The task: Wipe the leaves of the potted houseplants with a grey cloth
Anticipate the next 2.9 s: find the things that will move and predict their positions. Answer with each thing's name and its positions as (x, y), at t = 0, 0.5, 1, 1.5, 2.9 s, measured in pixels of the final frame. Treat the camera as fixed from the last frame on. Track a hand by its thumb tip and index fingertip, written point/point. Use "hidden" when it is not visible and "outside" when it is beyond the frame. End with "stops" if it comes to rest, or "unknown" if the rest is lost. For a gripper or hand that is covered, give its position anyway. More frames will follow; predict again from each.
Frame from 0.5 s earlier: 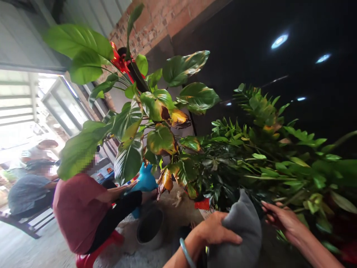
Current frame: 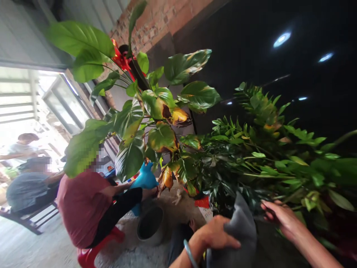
grey cloth: (239, 238) (237, 206) (224, 179) (201, 199) (223, 229)
left hand: (239, 240)/(237, 237) (241, 199)/(238, 195) (228, 186)/(226, 184) (203, 193)/(200, 189) (224, 218)/(221, 216)

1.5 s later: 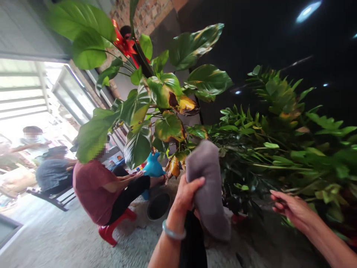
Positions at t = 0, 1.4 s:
grey cloth: (208, 188) (228, 216)
left hand: (210, 182)/(206, 179) (230, 206)/(226, 204)

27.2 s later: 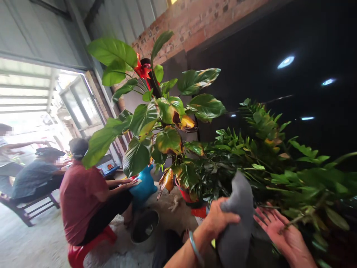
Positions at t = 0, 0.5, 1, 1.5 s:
grey cloth: (237, 222) (231, 222) (231, 216) (228, 201)
left hand: (243, 222)/(234, 206) (242, 217)/(235, 209) (240, 215)/(233, 206) (236, 204)/(232, 195)
right hand: (271, 211)/(269, 206) (280, 211)/(273, 205) (281, 215)/(273, 206) (282, 219)/(274, 205)

